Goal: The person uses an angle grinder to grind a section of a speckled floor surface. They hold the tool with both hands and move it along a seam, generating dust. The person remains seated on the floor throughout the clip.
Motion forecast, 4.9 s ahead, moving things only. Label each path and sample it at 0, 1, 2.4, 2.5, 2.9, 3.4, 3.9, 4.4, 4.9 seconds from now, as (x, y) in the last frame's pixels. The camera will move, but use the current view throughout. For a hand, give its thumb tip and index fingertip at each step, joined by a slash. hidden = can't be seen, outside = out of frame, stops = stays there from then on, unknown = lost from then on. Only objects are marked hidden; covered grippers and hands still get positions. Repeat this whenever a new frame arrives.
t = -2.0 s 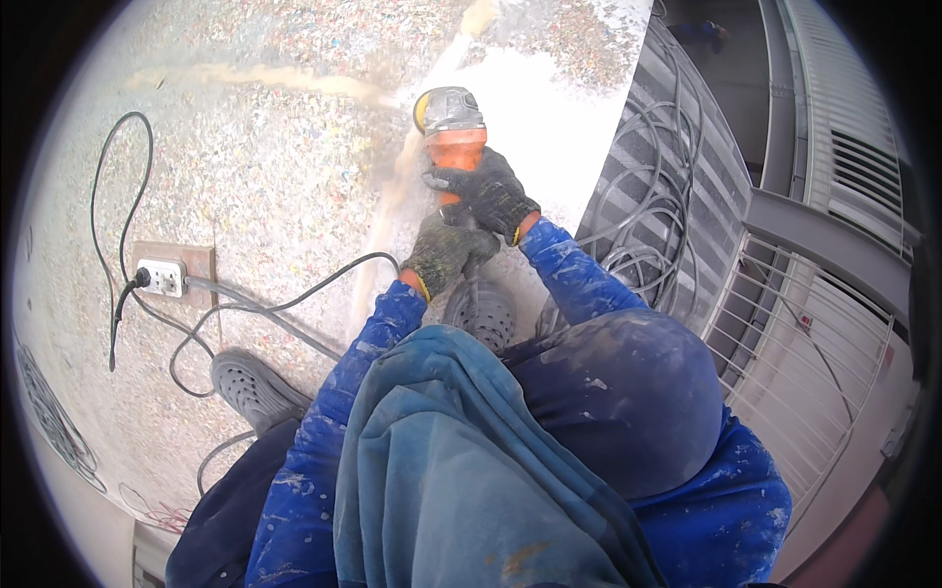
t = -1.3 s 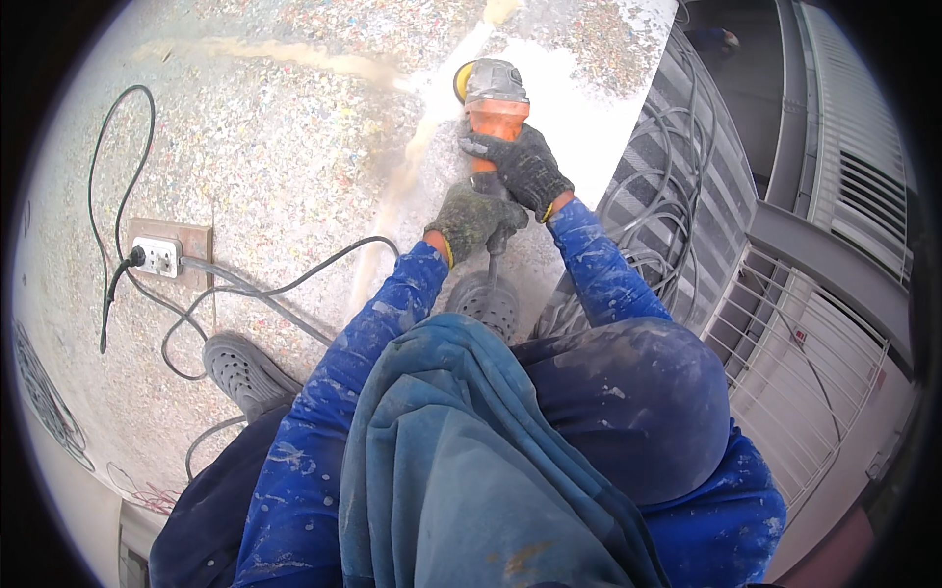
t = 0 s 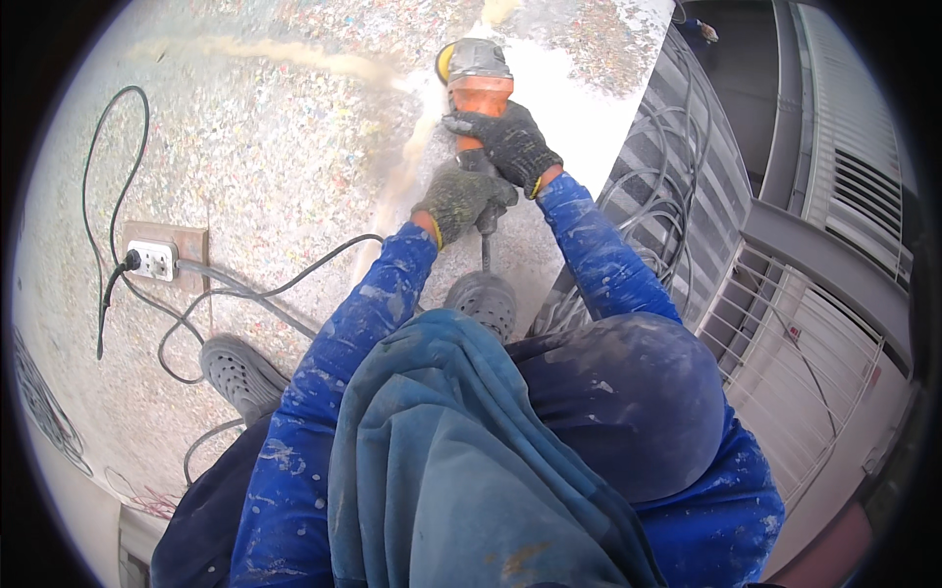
orange angle grinder: (478, 100) (512, 84) (484, 144) (477, 142) (470, 121) (482, 93) (480, 108) (534, 125) (556, 82)
left hand: (511, 192)/(503, 195) (539, 173)/(528, 176) (509, 240)/(495, 223) (509, 238)/(491, 223) (490, 216)/(485, 211) (508, 190)/(501, 195) (514, 199)/(505, 200) (551, 227)/(540, 217) (595, 183)/(583, 175)
right hand: (444, 143)/(463, 121) (486, 114)/(485, 99) (455, 196)/(469, 160) (453, 187)/(464, 157) (450, 175)/(447, 137) (454, 133)/(459, 108) (459, 154)/(449, 133) (511, 149)/(512, 137) (528, 111)/(540, 111)

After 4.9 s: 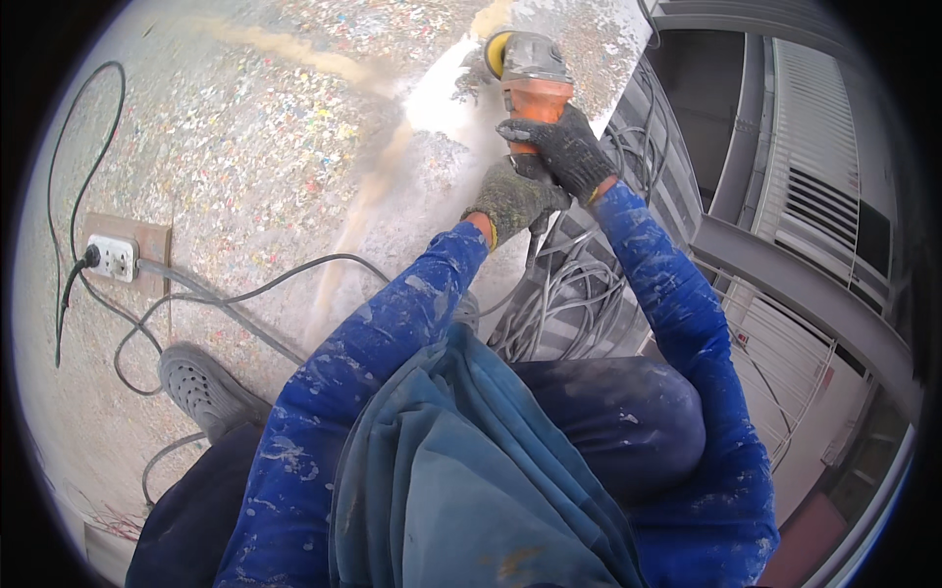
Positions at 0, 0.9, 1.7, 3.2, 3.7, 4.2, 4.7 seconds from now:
orange angle grinder: (536, 101) (509, 93) (503, 92) (499, 86) (487, 96) (479, 110) (492, 94)
left hand: (563, 200)/(551, 192) (563, 173)/(552, 172) (563, 166)/(552, 173) (561, 167)/(553, 175) (554, 184)/(542, 188) (542, 206)/(532, 208) (555, 177)/(545, 185)
right hand: (507, 128)/(516, 128) (488, 121)/(509, 105) (484, 122)/(499, 95) (480, 125)/(496, 106) (484, 139)/(478, 115) (467, 144)/(485, 118) (475, 133)/(489, 110)

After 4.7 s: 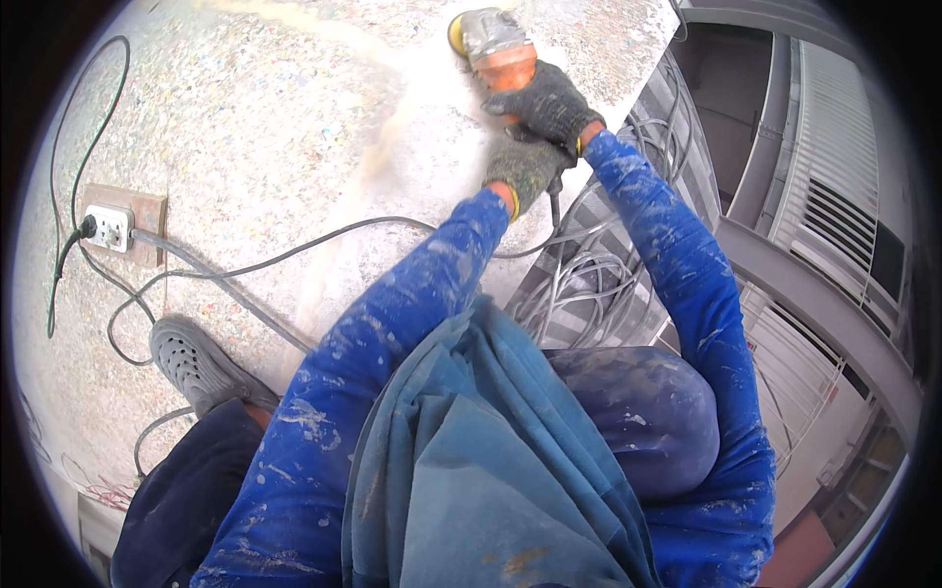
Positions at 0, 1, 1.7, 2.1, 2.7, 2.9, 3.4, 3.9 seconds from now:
orange angle grinder: (508, 69) (504, 76) (538, 49) (504, 97) (544, 39) (527, 59) (504, 92) (520, 58)
left hand: (571, 160)/(560, 168) (556, 173)/(547, 180) (585, 143)/(573, 149) (567, 188)/(556, 190) (589, 125)/(581, 134) (582, 148)/(572, 161) (555, 191)/(547, 187) (573, 149)/(563, 152)
right hand: (487, 109)/(505, 86) (480, 113)/(502, 92) (511, 78)/(530, 59) (487, 127)/(513, 100) (527, 86)/(530, 59) (503, 93)/(518, 72) (490, 131)/(506, 103) (496, 88)/(512, 66)

